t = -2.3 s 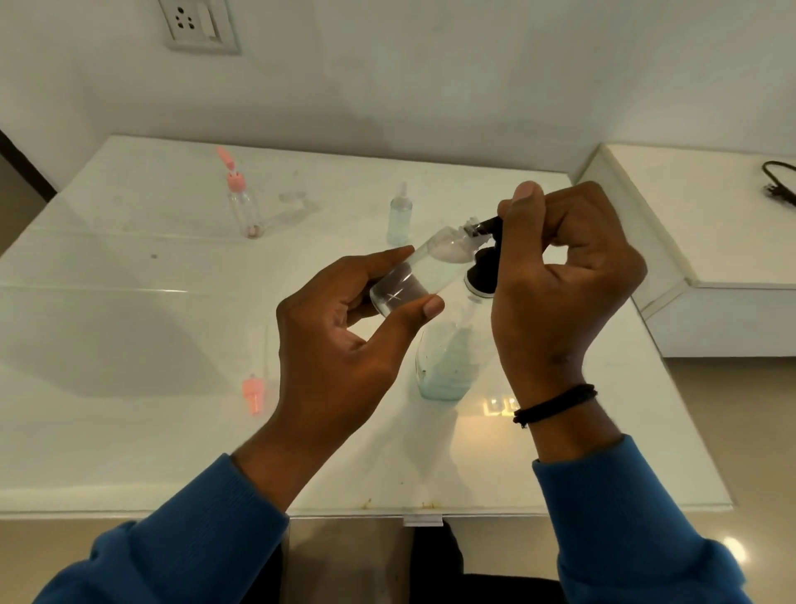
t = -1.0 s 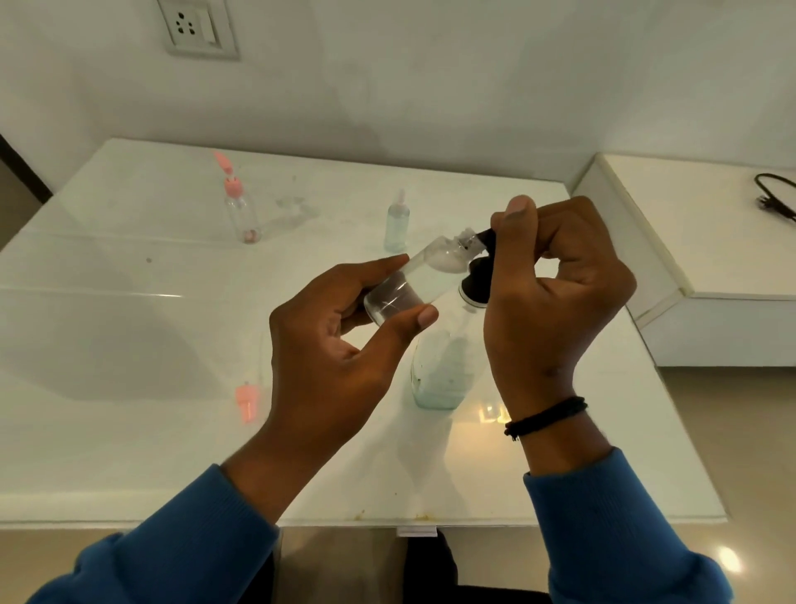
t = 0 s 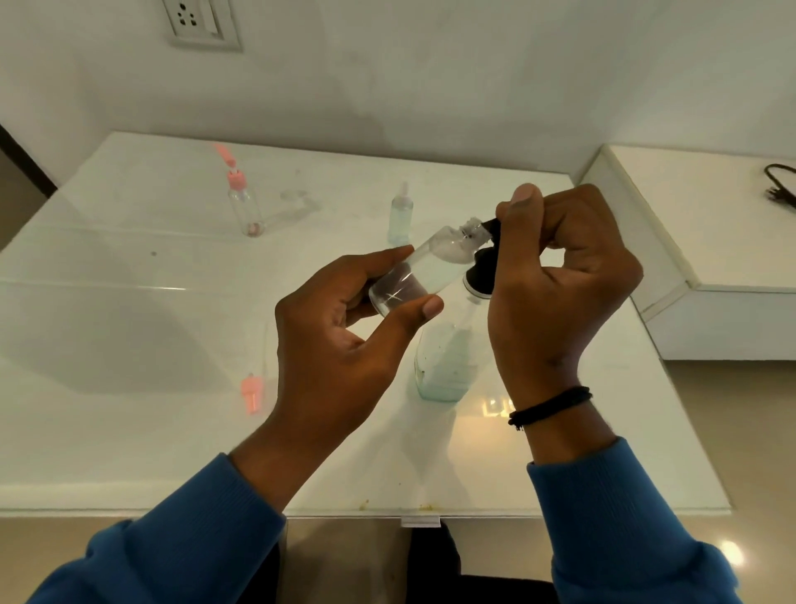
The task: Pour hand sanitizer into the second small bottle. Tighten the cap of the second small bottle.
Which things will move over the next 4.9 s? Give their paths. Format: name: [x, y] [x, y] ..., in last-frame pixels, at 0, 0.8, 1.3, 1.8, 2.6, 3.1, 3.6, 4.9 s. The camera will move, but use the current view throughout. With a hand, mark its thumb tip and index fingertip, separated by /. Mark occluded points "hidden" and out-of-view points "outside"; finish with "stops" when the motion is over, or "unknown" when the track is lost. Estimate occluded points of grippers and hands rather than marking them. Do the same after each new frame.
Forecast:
small clear spray bottle: [424, 269] [426, 269] [425, 269] [424, 270] [409, 266] [398, 253] [366, 235] [259, 229]
left hand: [427, 298]/[396, 253] [430, 299]/[399, 252] [428, 299]/[398, 250] [428, 298]/[397, 250] [407, 289]/[385, 243] [399, 282]/[377, 247] [374, 263]/[346, 217] [295, 257]/[254, 227]
right hand: [533, 198]/[508, 243] [544, 194]/[513, 242] [536, 200]/[504, 235] [535, 197]/[504, 231] [539, 186]/[521, 214] [520, 180]/[518, 217] [526, 175]/[526, 208] [269, 401]/[234, 381]

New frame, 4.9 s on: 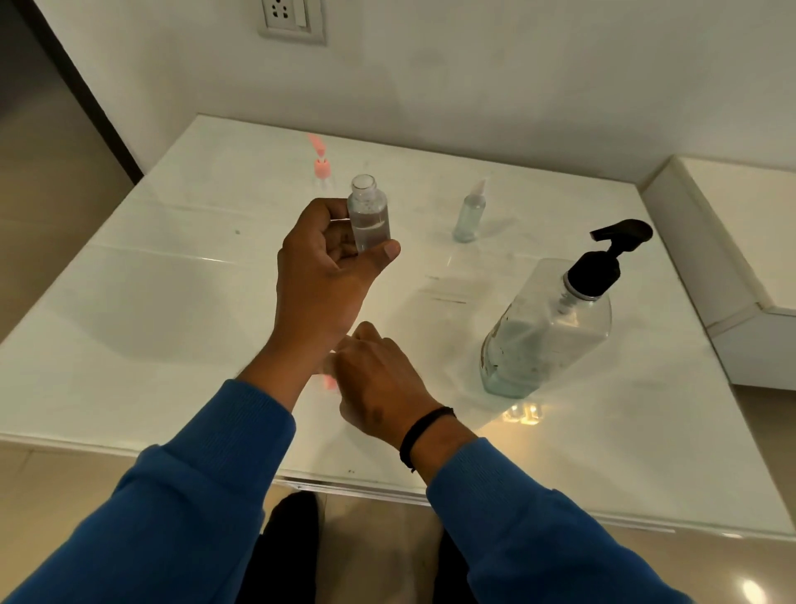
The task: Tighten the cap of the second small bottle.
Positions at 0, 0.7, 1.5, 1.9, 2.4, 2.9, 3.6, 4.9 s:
small clear spray bottle: [368, 217] [359, 199] outside hidden hidden hidden hidden hidden
pink spray cap with tube: [331, 381] [354, 321] hidden hidden hidden hidden hidden hidden
left hand: [399, 245]/[361, 215] [386, 230]/[352, 198] [369, 86]/outside unknown
right hand: [347, 378]/[315, 356] [344, 322]/[344, 308] unknown

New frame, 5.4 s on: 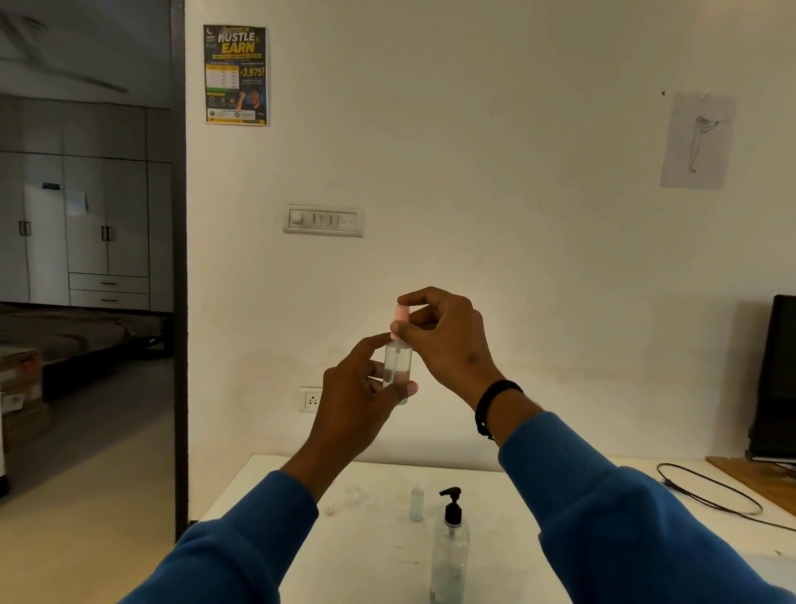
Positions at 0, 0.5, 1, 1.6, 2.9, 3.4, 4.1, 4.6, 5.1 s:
small clear spray bottle: [398, 365] [404, 366] [406, 373] [408, 385] [402, 391] [399, 392] [396, 409] [379, 478] [376, 520]
pink spray cap with tube: [400, 319] [409, 318] [410, 326] [416, 340] [411, 351] [403, 352] [404, 370] [379, 454] [378, 500]
left hand: [415, 379]/[391, 337] [425, 380]/[401, 335] [425, 387]/[402, 343] [427, 398]/[403, 355] [419, 410]/[401, 366] [416, 411]/[397, 369] [417, 427]/[394, 386] [386, 493]/[378, 465] [375, 524]/[375, 509]
right hand: [394, 320]/[401, 300] [399, 319]/[409, 301] [401, 330]/[408, 309] [399, 337]/[416, 325] [395, 353]/[406, 336] [394, 359]/[399, 340] [390, 377]/[407, 351] [371, 465]/[378, 463] [372, 514]/[375, 517]

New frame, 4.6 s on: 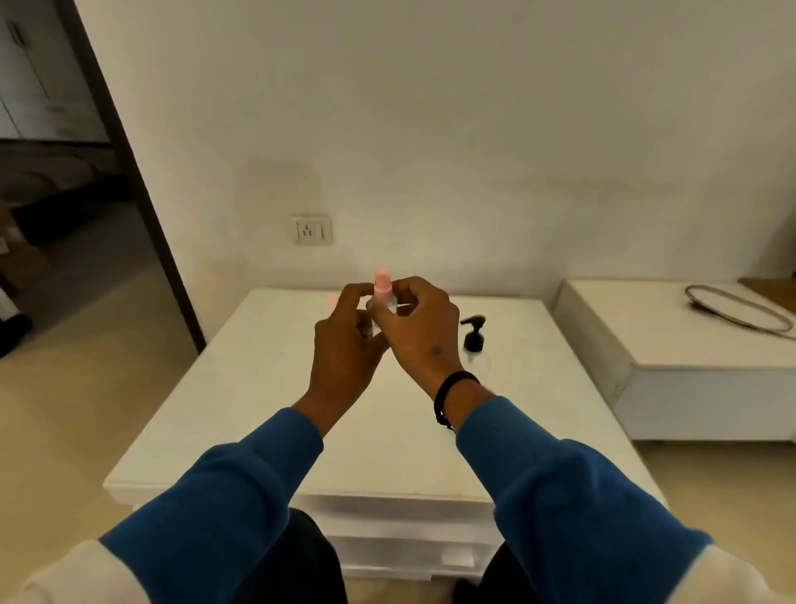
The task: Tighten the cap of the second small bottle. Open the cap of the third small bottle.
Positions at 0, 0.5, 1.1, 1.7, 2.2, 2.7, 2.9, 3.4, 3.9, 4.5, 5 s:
small clear spray bottle: [384, 310] [385, 349] [383, 328] stops
pink spray cap with tube: [383, 281] [385, 330] [383, 314] stops
small bottle with pink pump: [335, 303] [335, 303] [335, 303] [335, 303] [335, 303] [335, 303] [335, 323] [336, 331] [338, 283] [409, 74] outside
left hand: [394, 327]/[382, 294] [384, 353]/[383, 339] [380, 323]/[385, 324] [370, 333]/[374, 323] [338, 340]/[331, 335] [323, 333]/[325, 324] [325, 332]/[328, 324] [327, 345]/[330, 339] [339, 303]/[328, 296] [421, 113]/[384, 82] outside
right hand: [373, 295]/[382, 292] [380, 344]/[383, 346] [382, 331]/[382, 327] [379, 337]/[396, 329] [338, 335]/[350, 330] [332, 332]/[343, 322] [331, 330]/[340, 324] [334, 337]/[343, 332] [335, 295]/[349, 286] [401, 104]/[423, 103] outside

